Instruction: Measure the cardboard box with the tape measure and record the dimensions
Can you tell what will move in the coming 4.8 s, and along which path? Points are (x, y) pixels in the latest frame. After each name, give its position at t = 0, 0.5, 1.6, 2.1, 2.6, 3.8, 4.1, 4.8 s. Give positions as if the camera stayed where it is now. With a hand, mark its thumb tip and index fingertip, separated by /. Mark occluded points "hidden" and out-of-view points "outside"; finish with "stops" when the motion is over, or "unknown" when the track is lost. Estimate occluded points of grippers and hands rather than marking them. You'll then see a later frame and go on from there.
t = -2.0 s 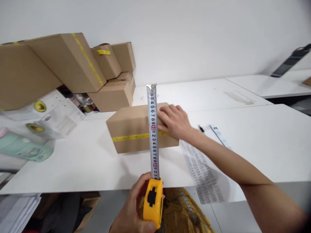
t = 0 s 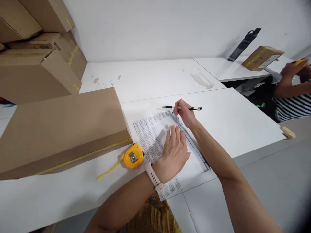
black and clear pen: (182, 108) (181, 115) (182, 109) stops
left hand: (188, 152)/(181, 131) (185, 138)/(173, 122) (183, 137)/(171, 122) unknown
right hand: (180, 98)/(174, 107) (164, 112)/(166, 112) (165, 114)/(169, 116) (165, 115)/(169, 116) (166, 114)/(170, 116) stops

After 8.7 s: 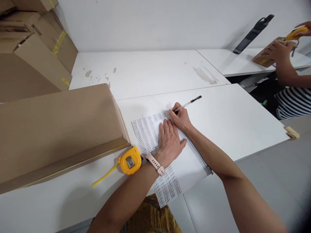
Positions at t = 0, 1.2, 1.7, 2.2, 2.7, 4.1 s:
yellow tape measure: (130, 161) (134, 160) outside outside outside (85, 210)
black and clear pen: (186, 105) (189, 138) stops
left hand: (186, 139)/(173, 122) (143, 169)/(137, 153) outside/(73, 212) unknown
right hand: (170, 110)/(174, 113) (200, 127)/(195, 123) (122, 229)/(126, 211) (119, 92)/(126, 95) (97, 101)/(108, 105) (21, 101)/(42, 108)

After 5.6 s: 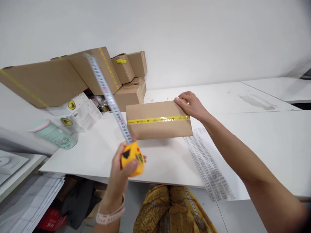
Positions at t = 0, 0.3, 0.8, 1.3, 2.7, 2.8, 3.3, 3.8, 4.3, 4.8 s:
yellow tape measure: (133, 160) (163, 187) (162, 188) (163, 188) (152, 176) (142, 147) (141, 123) (140, 127) stops
cardboard box with yellow tape stripe: (158, 120) (159, 118) (158, 118) (158, 118) (150, 129) stops
black and clear pen: (239, 146) (239, 146) (239, 146) (239, 146) (239, 146) (239, 146) (233, 148) (231, 155) (273, 129) (236, 126)
left hand: (138, 157)/(136, 144) (170, 187)/(169, 169) (168, 190)/(169, 173) (171, 196)/(169, 174) (166, 197)/(149, 163) (157, 165)/(142, 140) (154, 129)/(148, 116) (229, 170)/(224, 149) (230, 156)/(221, 141) (231, 157)/(220, 137)
right hand: (175, 99)/(177, 104) (174, 100)/(169, 101) (167, 102)/(157, 100) (167, 102)/(160, 98) (229, 171)/(223, 167) (240, 156)/(239, 156) (227, 143)/(227, 135) (239, 148)/(228, 145) (243, 128)/(243, 130) (214, 124)/(218, 125)

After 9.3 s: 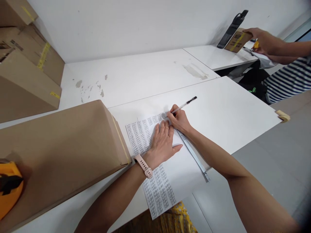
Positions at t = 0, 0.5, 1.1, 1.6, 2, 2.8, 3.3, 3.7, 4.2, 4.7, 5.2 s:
yellow tape measure: (8, 187) (8, 187) (8, 187) (8, 187) (8, 187) (8, 187) (42, 215) outside outside hidden outside
black and clear pen: (182, 107) (182, 107) (183, 106) (183, 106) (183, 106) (182, 118) stops
right hand: (169, 114)/(172, 115) (169, 114)/(172, 115) (169, 114)/(172, 115) (169, 114)/(173, 115) (170, 113)/(173, 115) (188, 110)/(179, 102) (191, 113)/(187, 108) (214, 187)/(198, 171) outside (105, 122)/(112, 122) (93, 131)/(103, 121)

